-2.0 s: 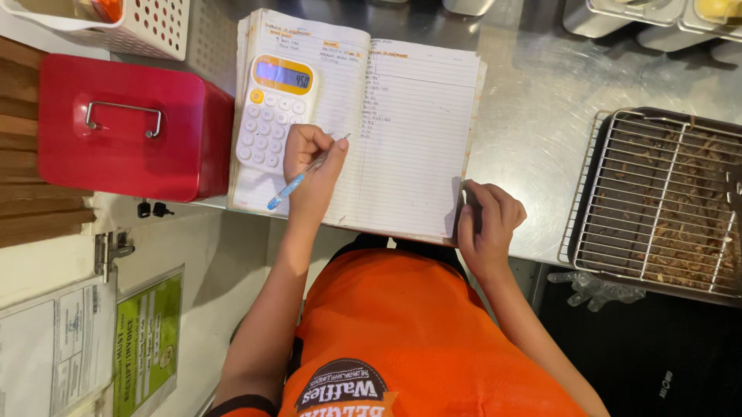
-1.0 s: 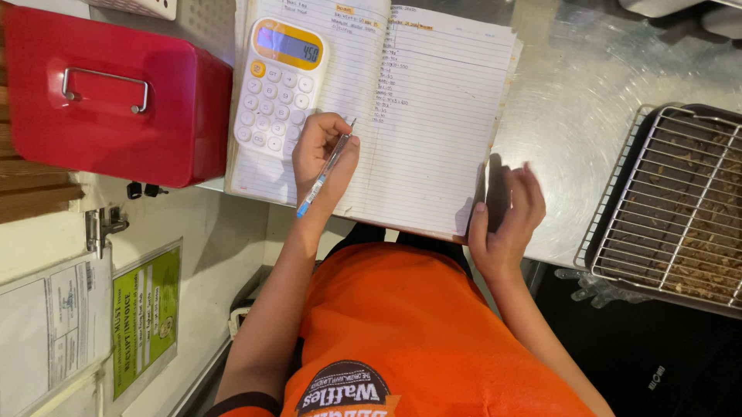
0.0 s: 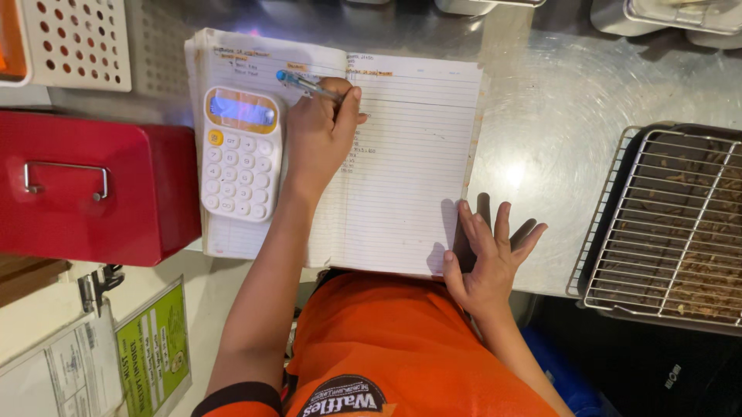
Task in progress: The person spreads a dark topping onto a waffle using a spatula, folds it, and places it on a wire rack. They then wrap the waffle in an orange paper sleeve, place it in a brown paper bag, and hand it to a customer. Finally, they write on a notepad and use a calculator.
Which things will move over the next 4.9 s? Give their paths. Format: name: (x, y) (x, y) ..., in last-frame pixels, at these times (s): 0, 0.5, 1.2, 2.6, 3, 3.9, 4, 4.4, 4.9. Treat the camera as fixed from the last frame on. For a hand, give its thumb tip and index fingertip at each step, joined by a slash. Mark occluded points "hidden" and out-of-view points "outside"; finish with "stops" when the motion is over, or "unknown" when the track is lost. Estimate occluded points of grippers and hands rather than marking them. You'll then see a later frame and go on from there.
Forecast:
blue and clear pen: (319, 91) (321, 96) (319, 96) (319, 96) (320, 101) (312, 94) (316, 94) (265, 93) (272, 99)
left hand: (357, 90)/(355, 100) (358, 91)/(356, 105) (358, 91)/(356, 108) (361, 93)/(358, 112) (362, 93)/(360, 109) (357, 90)/(357, 106) (360, 89)/(359, 105) (313, 80)/(321, 86) (321, 86)/(305, 88)

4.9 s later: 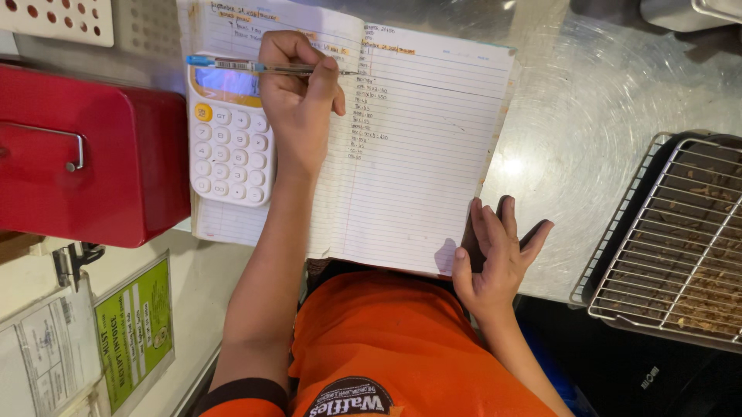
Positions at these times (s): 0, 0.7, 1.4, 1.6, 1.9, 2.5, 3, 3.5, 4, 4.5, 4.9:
blue and clear pen: (271, 67) (288, 110) (291, 138) (291, 143) (293, 149) (293, 164) (292, 207) hidden hidden hidden (267, 170)
left hand: (329, 57)/(311, 57) (339, 94)/(320, 96) (341, 127)/(324, 128) (340, 134)/(324, 134) (340, 138)/(326, 140) (339, 153)/(324, 156) (314, 153)/(317, 125) outside outside outside (278, 125)/(317, 119)

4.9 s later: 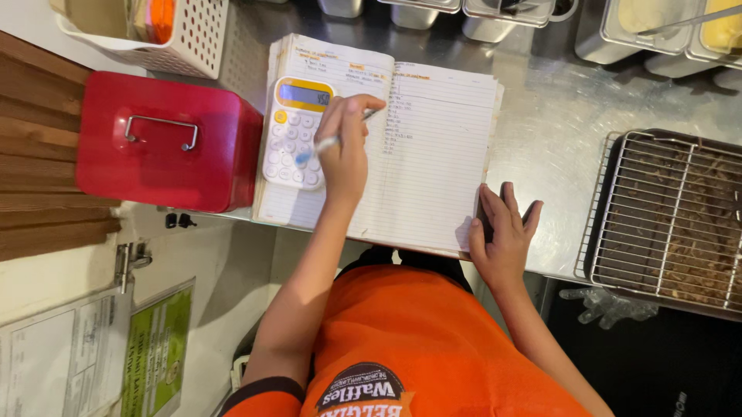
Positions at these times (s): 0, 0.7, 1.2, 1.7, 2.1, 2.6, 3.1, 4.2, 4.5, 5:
blue and clear pen: (336, 137) (344, 133) (345, 132) (348, 128) (360, 120) (355, 112) (353, 115) stops
left hand: (349, 101)/(372, 100) (374, 118)/(360, 131) (373, 124)/(359, 134) (380, 107)/(365, 121) (389, 96)/(379, 97) (386, 83)/(372, 96) (383, 88)/(371, 106) (372, 91)/(361, 109) (376, 94)/(364, 110) (379, 93)/(367, 111)
right hand: (475, 220)/(486, 192) (477, 218)/(488, 191) (478, 217)/(489, 190) (478, 218)/(487, 191) (477, 220)/(486, 192) (477, 221)/(487, 194) (477, 222)/(486, 196) (477, 225)/(516, 187) (477, 225)/(508, 189) (475, 225)/(503, 188)

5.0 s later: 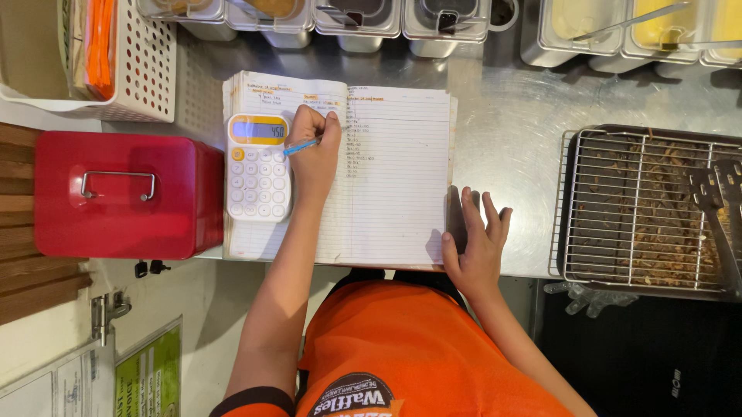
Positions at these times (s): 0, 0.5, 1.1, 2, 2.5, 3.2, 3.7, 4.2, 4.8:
left hand: (334, 116)/(323, 134) (334, 114)/(324, 132) (335, 111)/(325, 129) (348, 111)/(336, 127) (342, 111)/(333, 129) (332, 110)/(327, 133) (332, 112)/(326, 136) (334, 113)/(327, 137) (322, 109)/(323, 122)
right hand: (445, 234)/(466, 196) (444, 234)/(459, 199) stops

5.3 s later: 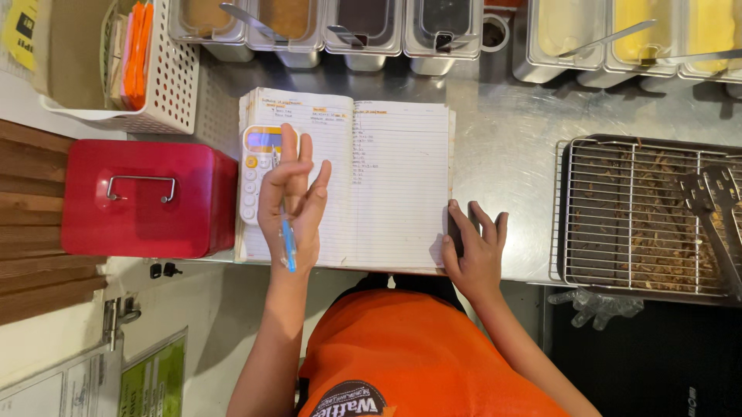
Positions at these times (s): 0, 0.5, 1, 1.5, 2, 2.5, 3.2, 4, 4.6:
blue and clear pen: (286, 229) (278, 237) (274, 237) (312, 195) (323, 184) (322, 186) (343, 193) (325, 202) (347, 211)
left hand: (321, 189)/(311, 169) (313, 202)/(309, 167) (260, 237)/(320, 222) (326, 169)/(334, 166) (338, 180)/(340, 165) (334, 174)/(341, 167) (346, 177)/(350, 177) (336, 185)/(339, 176) (285, 193)/(281, 168)

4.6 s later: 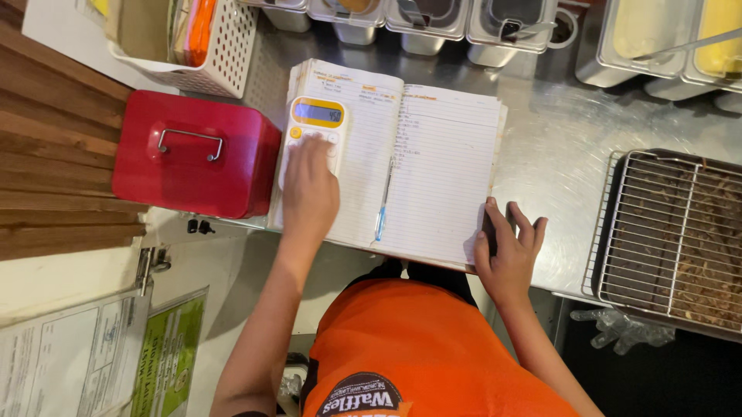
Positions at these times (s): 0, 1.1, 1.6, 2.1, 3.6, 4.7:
left hand: (329, 171)/(330, 145) (336, 189)/(295, 138) (313, 209)/(304, 193) (299, 195)/(301, 174) (324, 193)/(327, 178) (237, 133)/(229, 112)

